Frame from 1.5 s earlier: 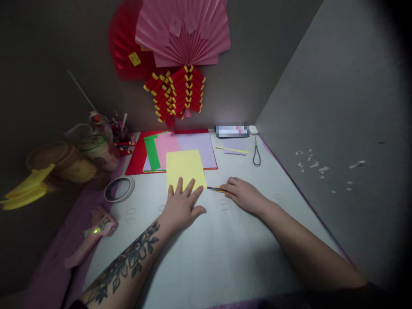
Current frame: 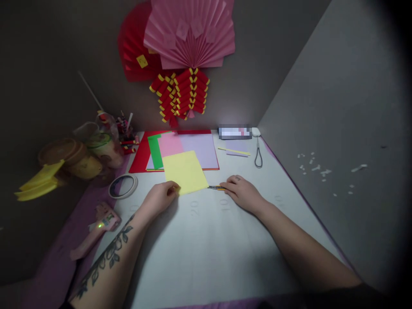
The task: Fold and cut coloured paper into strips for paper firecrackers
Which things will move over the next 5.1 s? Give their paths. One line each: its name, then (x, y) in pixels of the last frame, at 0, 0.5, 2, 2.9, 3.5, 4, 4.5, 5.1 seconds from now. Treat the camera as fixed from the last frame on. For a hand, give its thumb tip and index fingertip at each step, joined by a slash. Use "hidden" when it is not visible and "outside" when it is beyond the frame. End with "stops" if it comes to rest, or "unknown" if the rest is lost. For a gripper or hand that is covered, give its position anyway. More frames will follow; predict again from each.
left hand: (176, 194)/(180, 190) (185, 198)/(192, 198) (175, 204)/(175, 210) (177, 206)/(176, 210) (175, 205)/(174, 208) (172, 198)/(173, 196) (173, 187)/(174, 190) (191, 202)/(199, 198)
right hand: (226, 189)/(219, 186) (227, 188)/(220, 185) (186, 197)/(186, 199) (186, 199)/(187, 199) (186, 199)/(186, 195) (175, 210)/(175, 194) (203, 173)/(197, 174) (226, 185)/(219, 182)

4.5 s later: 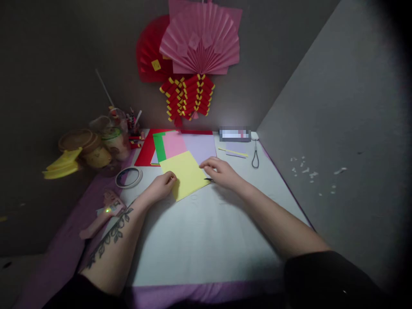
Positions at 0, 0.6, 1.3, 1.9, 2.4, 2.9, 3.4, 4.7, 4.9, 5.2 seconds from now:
orange craft knife: (223, 184) (222, 182) (224, 186) (224, 185) (224, 185) (224, 185) (222, 186) (221, 189) (218, 190) (216, 191)
left hand: (176, 180)/(177, 183) (192, 194)/(199, 192) (190, 194)/(190, 194) (182, 201)/(178, 204) (187, 192)/(195, 194) (186, 194)/(199, 190) stops
right hand: (205, 168)/(199, 169) (224, 181)/(218, 179) (224, 185)/(218, 184) (224, 185)/(217, 184) (224, 184)/(217, 184) (224, 184)/(216, 184) (224, 184)/(216, 184) (222, 188)/(213, 187) (221, 189)/(212, 188) (218, 191)/(209, 190)

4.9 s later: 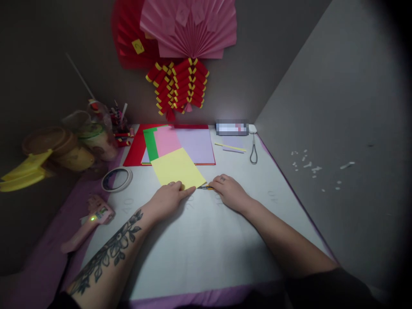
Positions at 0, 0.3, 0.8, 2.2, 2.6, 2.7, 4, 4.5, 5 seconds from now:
orange craft knife: (216, 189) (213, 190) (212, 191) (203, 197) (198, 202) (196, 202) (190, 212) stops
thin yellow paper strip: hidden hidden hidden (197, 190) (197, 190) (197, 190) (216, 171) (235, 147) (234, 148)
left hand: (181, 196)/(195, 189) (183, 195)/(194, 190) (183, 197)/(182, 200) (177, 199)/(187, 198) (177, 198)/(187, 197) (177, 198)/(187, 197) (177, 199)/(179, 193) stops
right hand: (218, 188)/(208, 188) (215, 190)/(206, 189) (214, 190)/(203, 188) (205, 197)/(197, 197) (200, 201)/(192, 201) (199, 202)/(191, 201) (229, 162)/(227, 165) (246, 144)/(245, 143) (195, 221)/(194, 214)

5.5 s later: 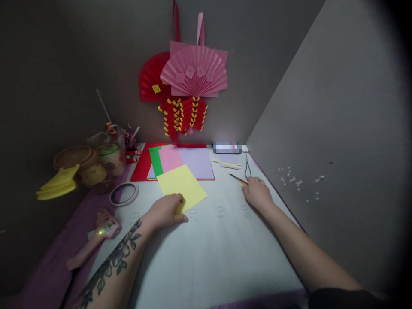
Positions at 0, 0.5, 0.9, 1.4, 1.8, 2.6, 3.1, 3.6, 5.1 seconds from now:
yellow paper sheet: (182, 187) (182, 185) (183, 183) (182, 185) (184, 181) (191, 182) stops
left hand: (186, 218)/(182, 204) (183, 205)/(181, 205) (183, 204)/(180, 205) (186, 208)/(180, 206) (184, 199)/(183, 197) (185, 203)/(183, 206) (185, 202)/(184, 207) (180, 200)/(180, 207) (186, 201)/(185, 205)
right hand: (245, 185)/(246, 182) outside/(156, 262) (184, 280)/(180, 241) (240, 221)/(230, 213) (201, 201)/(199, 200) (202, 198)/(204, 201) (203, 198)/(201, 202) (211, 195)/(209, 199) (201, 196)/(202, 200)

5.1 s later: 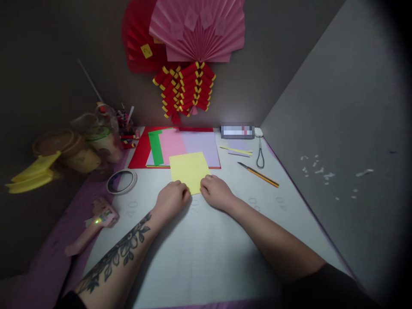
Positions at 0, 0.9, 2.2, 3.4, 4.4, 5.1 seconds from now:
yellow paper sheet: (191, 173) (190, 173) (191, 173) (195, 163) (191, 173) (191, 173)
left hand: (186, 192)/(185, 196) (185, 193)/(184, 196) (178, 199)/(179, 195) (174, 177)/(176, 170) (188, 194)/(188, 197) (188, 192)/(186, 195)
right hand: (203, 187)/(204, 191) (203, 188)/(205, 189) (216, 186)/(216, 188) (225, 171)/(221, 167) (205, 190)/(204, 194) (201, 190)/(201, 192)

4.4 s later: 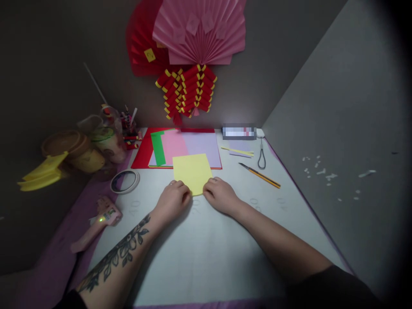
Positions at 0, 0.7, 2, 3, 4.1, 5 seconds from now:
left hand: (189, 194)/(189, 197) (189, 192)/(188, 195) (191, 217)/(199, 197) (191, 215)/(197, 205) (197, 213)/(195, 209) (196, 216)/(193, 210)
right hand: (206, 190)/(205, 194) (202, 190)/(203, 192) (206, 208)/(202, 203) (204, 207)/(196, 194) (209, 205)/(206, 196) (218, 207)/(218, 193)

